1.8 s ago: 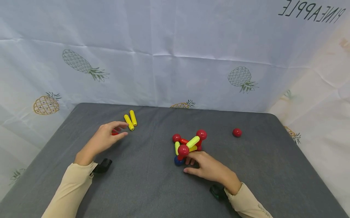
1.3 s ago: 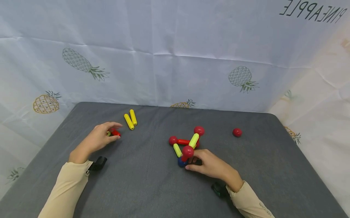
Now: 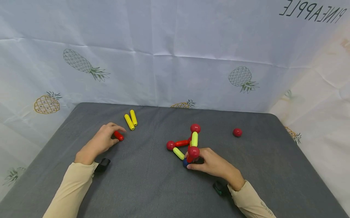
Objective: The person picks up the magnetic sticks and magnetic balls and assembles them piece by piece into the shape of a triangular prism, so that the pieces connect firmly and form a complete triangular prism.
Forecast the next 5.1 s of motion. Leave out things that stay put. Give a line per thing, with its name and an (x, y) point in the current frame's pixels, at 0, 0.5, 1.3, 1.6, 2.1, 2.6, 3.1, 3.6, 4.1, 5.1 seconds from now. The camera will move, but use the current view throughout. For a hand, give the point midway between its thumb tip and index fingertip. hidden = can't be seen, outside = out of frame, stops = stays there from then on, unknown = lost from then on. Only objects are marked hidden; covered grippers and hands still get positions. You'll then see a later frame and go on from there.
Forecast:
short red magnetic stick: (118, 136) (121, 137) (145, 139) (155, 142) (162, 144) (163, 147) (164, 151) (166, 153) stops
left hand: (120, 139) (123, 140) (145, 142) (155, 145) (161, 147) (164, 149) (166, 154) (167, 157) (168, 160) (169, 160)
right hand: (186, 166) (186, 165) (187, 166) (187, 165) (185, 166) (186, 166) (188, 164) (189, 163) (191, 159) (192, 159)

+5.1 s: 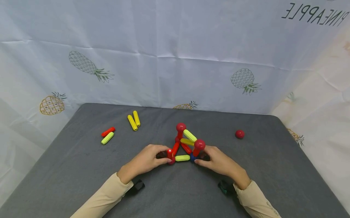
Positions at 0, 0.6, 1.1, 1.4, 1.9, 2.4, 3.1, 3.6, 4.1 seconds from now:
red magnetic ball: (240, 134) (240, 134) (240, 134) (240, 134) (239, 134) (238, 135) (232, 132) (227, 132) (221, 131)
right hand: (194, 160) (210, 148) (223, 140) (231, 134) (237, 134) (237, 137) (231, 134) (226, 133) (220, 133)

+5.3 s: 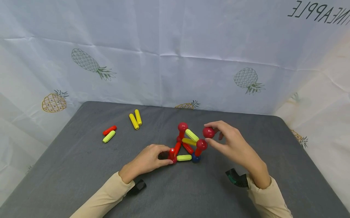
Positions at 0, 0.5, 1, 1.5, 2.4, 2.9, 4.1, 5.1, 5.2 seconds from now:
red magnetic ball: (208, 133) (195, 135) (182, 141) (175, 144) (172, 145) stops
left hand: (173, 161) (173, 161) (173, 161) (173, 161) (172, 161) (172, 160) (143, 134) (140, 136) (140, 137)
right hand: (207, 135) (194, 138) (179, 146) (172, 149) (183, 145) (193, 145) (193, 160) stops

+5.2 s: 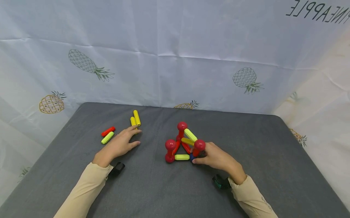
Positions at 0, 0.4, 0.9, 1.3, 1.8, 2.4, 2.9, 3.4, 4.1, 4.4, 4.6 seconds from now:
long yellow magnetic stick: (134, 124) (133, 130) (138, 137) (140, 142) (146, 150) (152, 153) (158, 160) (166, 167) (182, 167) (183, 163) (183, 162)
left hand: (139, 138) (137, 138) (138, 139) (141, 145) (147, 151) (153, 154) (158, 161) (167, 166) (181, 166) stops

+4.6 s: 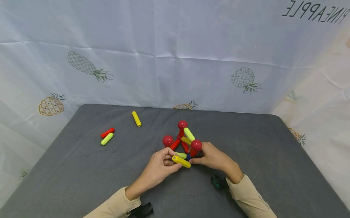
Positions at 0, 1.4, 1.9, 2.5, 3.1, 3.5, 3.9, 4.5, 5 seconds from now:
long yellow magnetic stick: (182, 162) (179, 153) (180, 150) stops
left hand: (180, 164) (170, 147) (170, 148) (166, 148) (155, 139) (147, 135) (140, 134) (127, 131) (119, 133)

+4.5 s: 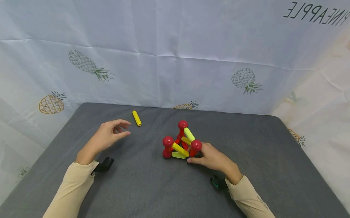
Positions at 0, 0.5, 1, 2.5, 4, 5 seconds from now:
short pale green magnetic stick: hidden hidden (109, 136) (118, 137) (140, 131) (157, 129)
left hand: (128, 131) (119, 132) (113, 136) (119, 138) (141, 133) (158, 132)

